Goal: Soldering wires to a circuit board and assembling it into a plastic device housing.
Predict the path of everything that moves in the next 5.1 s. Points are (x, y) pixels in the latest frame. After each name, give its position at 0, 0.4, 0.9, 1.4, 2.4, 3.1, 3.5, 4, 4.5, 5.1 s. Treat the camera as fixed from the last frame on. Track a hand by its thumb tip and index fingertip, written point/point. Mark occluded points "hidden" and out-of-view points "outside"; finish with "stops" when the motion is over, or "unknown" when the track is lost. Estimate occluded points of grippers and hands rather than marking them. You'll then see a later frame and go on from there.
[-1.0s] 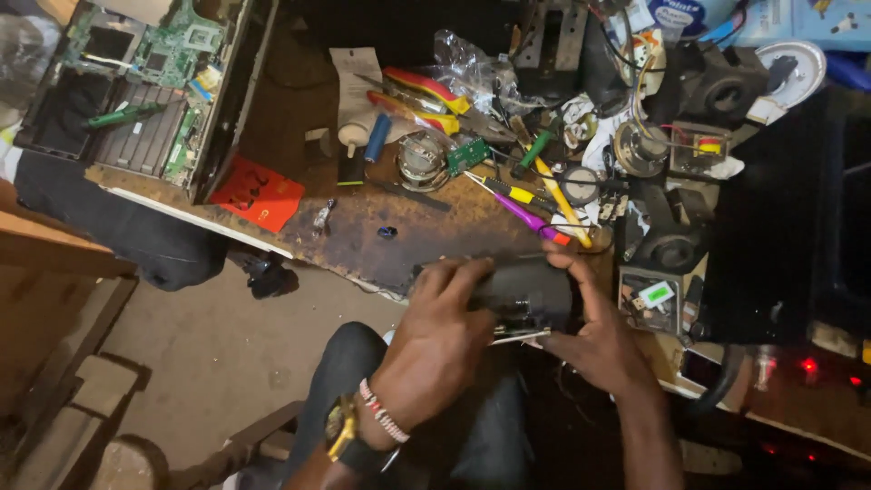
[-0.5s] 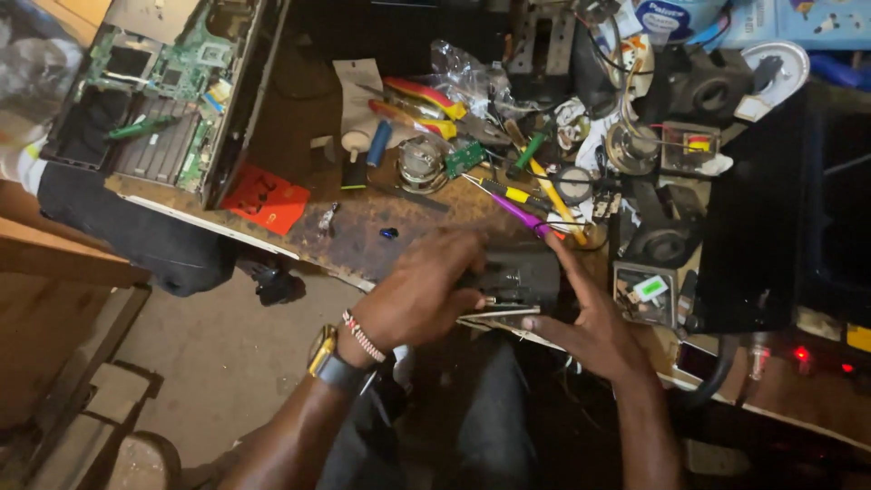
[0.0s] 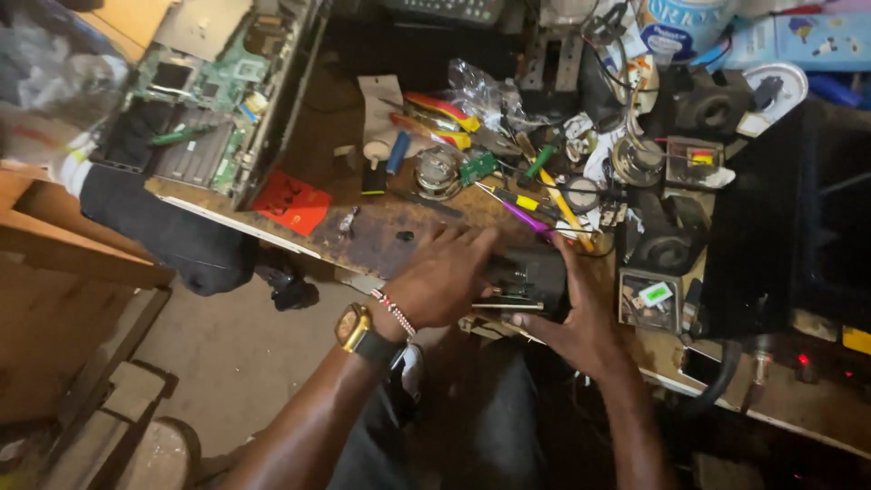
left hand: (491, 290)/(500, 243) (506, 287)/(500, 239) (502, 284)/(505, 232) (504, 275)/(504, 233) (513, 273)/(507, 225) (487, 294)/(487, 278) (494, 310)/(494, 294) (489, 295)/(491, 285) (491, 295)/(487, 284) (496, 301)/(491, 292)

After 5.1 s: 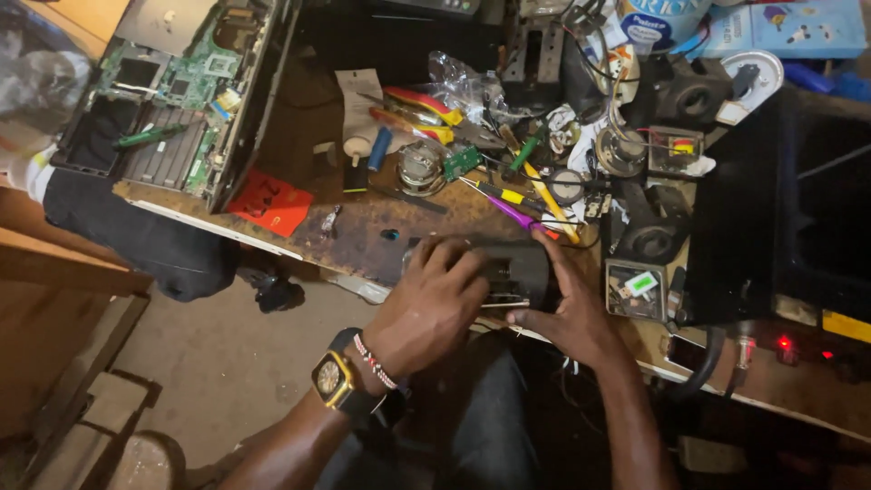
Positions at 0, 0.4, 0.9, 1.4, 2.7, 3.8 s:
black plastic device housing: (485, 275) (482, 279) (482, 283) (471, 285) (475, 284) (468, 288)
green rectangular circuit board: (501, 293) (493, 291) (493, 291) (482, 300) (477, 277) (464, 304)
left hand: (484, 302)/(479, 293) (480, 288)/(472, 282) (479, 299)/(471, 291) (467, 315)/(457, 299) (457, 262)/(467, 261) (434, 283)/(430, 267)
right hand: (506, 318)/(533, 230) (503, 322)/(532, 234) (504, 328)/(530, 241) (502, 334)/(526, 243) stops

